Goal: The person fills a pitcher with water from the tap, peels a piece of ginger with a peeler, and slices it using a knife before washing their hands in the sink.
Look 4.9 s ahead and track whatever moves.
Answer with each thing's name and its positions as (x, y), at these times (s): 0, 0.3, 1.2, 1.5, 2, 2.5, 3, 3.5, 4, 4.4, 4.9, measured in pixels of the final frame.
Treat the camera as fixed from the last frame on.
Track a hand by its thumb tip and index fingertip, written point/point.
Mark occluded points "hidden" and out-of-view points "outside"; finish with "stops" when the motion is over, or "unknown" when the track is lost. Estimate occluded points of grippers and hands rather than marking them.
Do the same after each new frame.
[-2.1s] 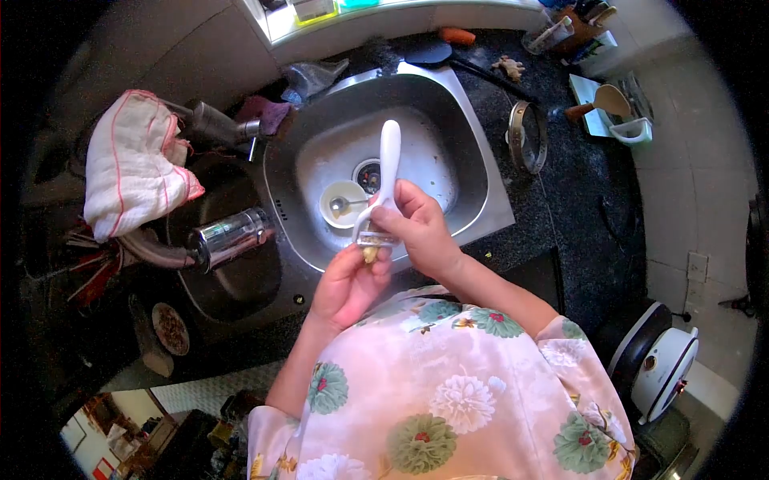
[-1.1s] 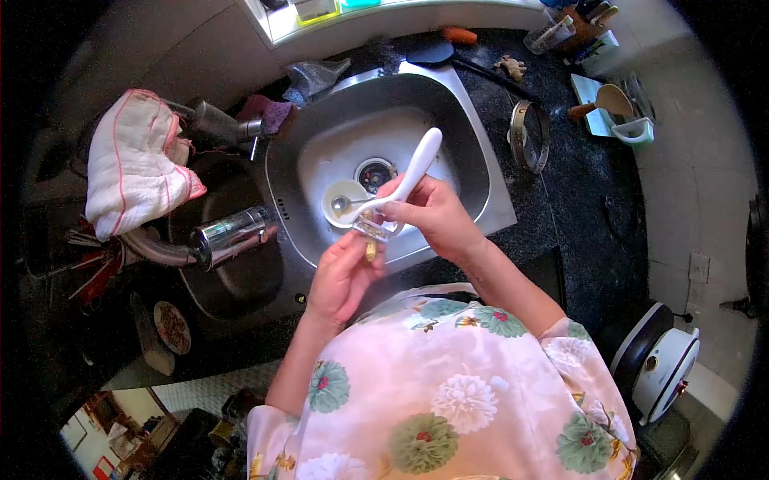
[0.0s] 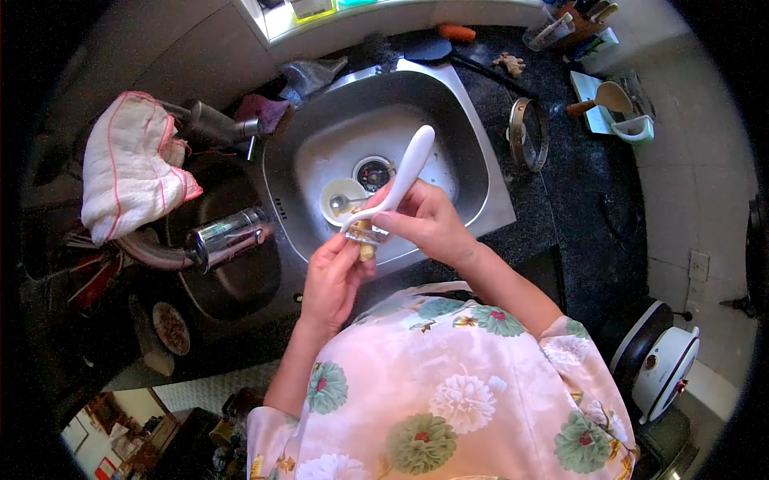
white vegetable peeler: (395, 193) (404, 181) (394, 189) (406, 178) (414, 170) (390, 192) (390, 186) (407, 178) (396, 183) (395, 184) (402, 179)
left hand: (355, 237)/(370, 235) (352, 237)/(367, 232) (355, 239)/(368, 230) (356, 238)/(367, 223) (356, 239)/(368, 219) (356, 241)/(372, 230) (355, 242)/(371, 242) (352, 240)/(372, 235) (360, 240)/(379, 230) stops
right hand: (380, 216)/(373, 202) (386, 202)/(379, 191) (377, 216)/(376, 203) (385, 200)/(382, 189) (403, 173)/(398, 174) (375, 217)/(368, 205) (375, 210)/(370, 201) (388, 192)/(383, 182) (378, 205)/(373, 194) (379, 203)/(377, 195) (390, 186)/(386, 185)

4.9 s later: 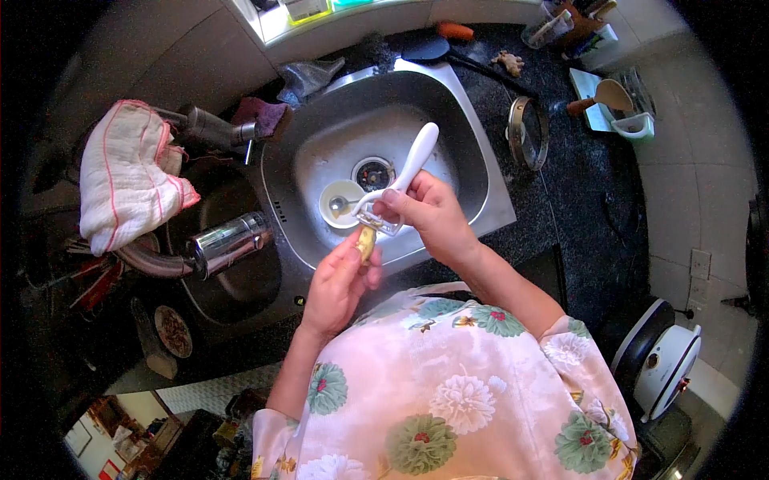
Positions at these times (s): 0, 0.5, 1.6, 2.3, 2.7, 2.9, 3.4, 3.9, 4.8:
white vegetable peeler: (401, 182) (391, 193) (398, 189) (399, 194) (424, 172) (422, 169) (403, 169) (376, 185) (342, 188)
small piece of ginger: (367, 242) (362, 242) (365, 239) (353, 230) (357, 245) (355, 252) (358, 247) (268, 259) hidden
left hand: (355, 246)/(376, 230) (346, 241)/(370, 235) (352, 233)/(371, 227) (351, 233)/(351, 218) (352, 248)/(352, 231) (352, 257)/(350, 237) (343, 236)/(346, 228) (249, 230)/(249, 219) (253, 161)/(265, 162)
right hand: (389, 191)/(385, 189) (375, 210)/(373, 201) (383, 200)/(381, 197) (386, 204)/(384, 203) (410, 186)/(404, 178) (405, 185)/(412, 175) (393, 176)/(387, 176) (366, 195)/(364, 196) (334, 191)/(331, 198)

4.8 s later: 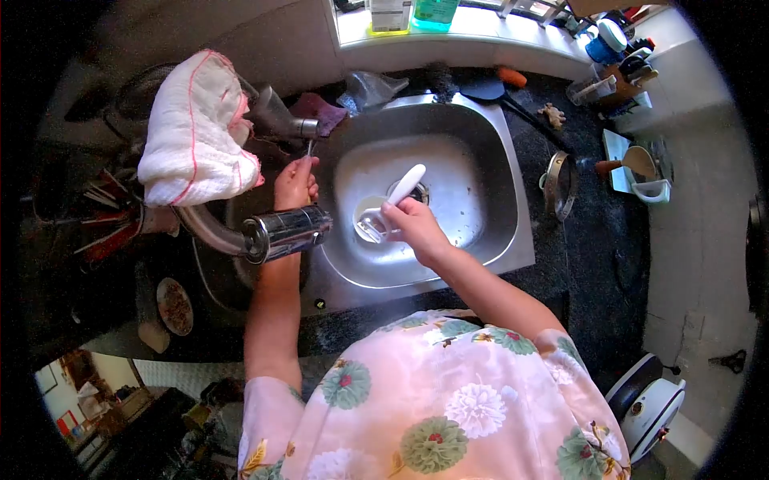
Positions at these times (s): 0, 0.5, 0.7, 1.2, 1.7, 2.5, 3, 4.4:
white vegetable peeler: (392, 204) (394, 195) (396, 197) (404, 198) (393, 212) (410, 195) stops
left hand: (306, 156)/(317, 161) (322, 187)/(331, 188) (363, 204)/(374, 204) (384, 214)/(389, 210) (375, 212)/(381, 214) (379, 209)/(380, 203) (395, 228)/(394, 218) (375, 216)/(381, 216)
right hand: (385, 205)/(379, 211) (386, 198)/(381, 206) (389, 199)/(384, 206) (394, 207)/(394, 208) (389, 217)/(390, 213) (402, 201)/(397, 203) stops

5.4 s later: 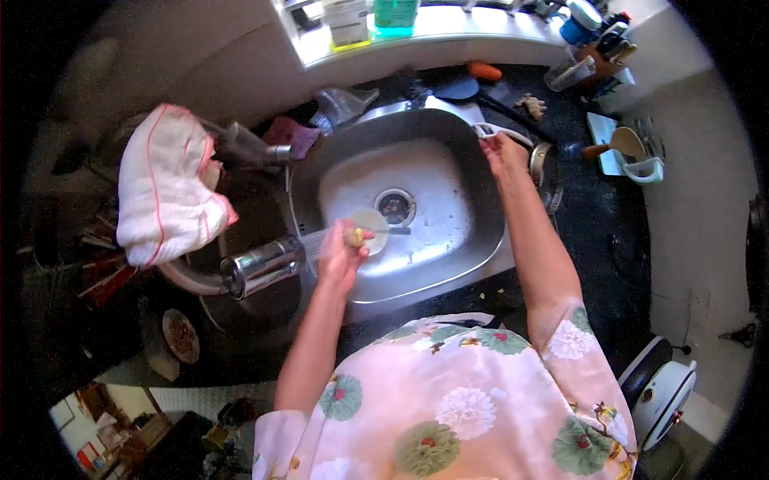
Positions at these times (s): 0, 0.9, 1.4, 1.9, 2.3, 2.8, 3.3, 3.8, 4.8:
small piece of ginger: (356, 238) (367, 233) (365, 232) (361, 236) (349, 238) (346, 233) (368, 234) (399, 240) (388, 263)
left hand: (337, 219)/(351, 224) (351, 231)/(358, 225) (352, 231)/(364, 236) (338, 231)/(346, 229) (331, 231)/(339, 231) (327, 229)/(334, 229) (283, 193)/(281, 181) (293, 217)/(298, 203) (373, 258)/(376, 255)
right hand: (498, 130)/(494, 132) (373, 215)/(374, 223) (369, 218)/(370, 222) (368, 222)/(368, 237) (360, 238)/(362, 236) (348, 241)/(350, 234) (371, 237)/(375, 232) (397, 245)/(401, 238) (597, 85)/(604, 70)

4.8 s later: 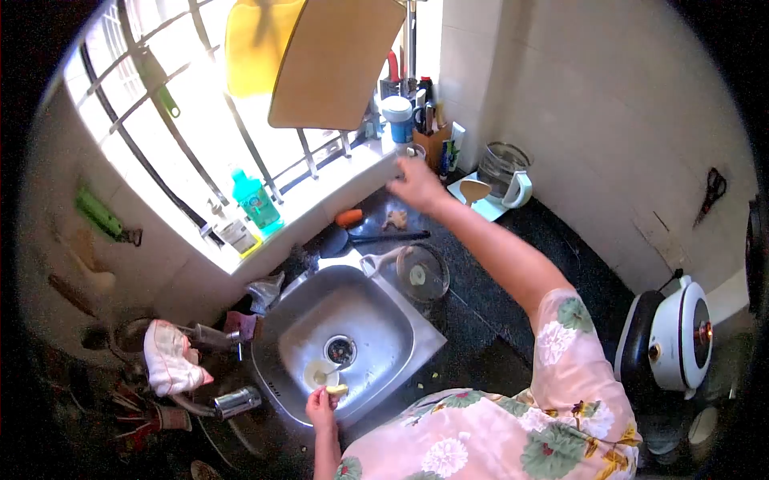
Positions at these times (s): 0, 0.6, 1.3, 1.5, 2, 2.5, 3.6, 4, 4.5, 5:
small piece of ginger: (336, 390) (326, 391) (332, 378) (347, 358) (435, 325) (441, 274) (424, 339) stops
white-handled kitchen knife: hidden (421, 95) (433, 67) (446, 100) (492, 295) (508, 305) (467, 302) (429, 328) (422, 334) (419, 333)
glass pot lid: (422, 272) (422, 272) (422, 272) (422, 272) (422, 272) (419, 247) stops
left hand: (323, 390)/(326, 387) (315, 392)/(317, 392) (321, 383)/(324, 381) (335, 358)/(341, 357) (422, 315)/(426, 311) (428, 267)/(431, 269) (415, 332)/(416, 331) (419, 339)/(413, 333) stops
right hand: (388, 186)/(392, 167) (416, 101)/(427, 96) (438, 18)/(451, 17) (483, 47)/(478, 45) (515, 303)/(500, 279) (544, 310)/(518, 323) (483, 345)/(483, 342) (456, 357)/(457, 349) (450, 355)/(448, 350) (448, 353)/(447, 351)

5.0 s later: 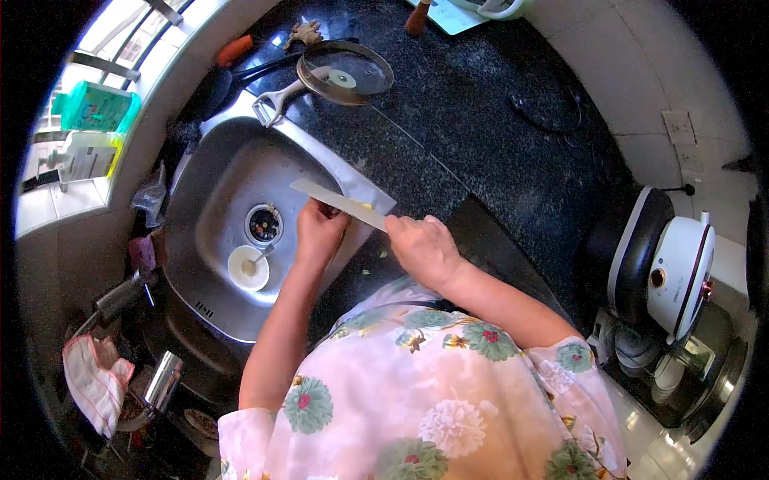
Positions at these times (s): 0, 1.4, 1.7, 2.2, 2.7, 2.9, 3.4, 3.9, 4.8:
small piece of ginger: (361, 206) (357, 212) (357, 211) (357, 210) (356, 212) (355, 210) (356, 214) (346, 220) (357, 214)
white-handled kitchen knife: (350, 208) (349, 191) (346, 195) (348, 191) (340, 190) (338, 186) (351, 191) (332, 178) (350, 175)
left hand: (346, 213)/(340, 199) (352, 209)/(343, 202) (352, 207)/(342, 202) (351, 206)/(340, 203) (351, 211)/(339, 208) (351, 210)/(339, 206) (351, 210)/(339, 205) (353, 219)/(345, 217) (345, 206)/(341, 204)
right hand: (399, 235)/(397, 232) (390, 218)/(391, 210) (388, 221)/(387, 212) (387, 220)/(393, 215) (374, 218)/(381, 215) (373, 214)/(380, 212) (386, 220)/(396, 220) (366, 207)/(375, 205) (379, 206)/(378, 198)

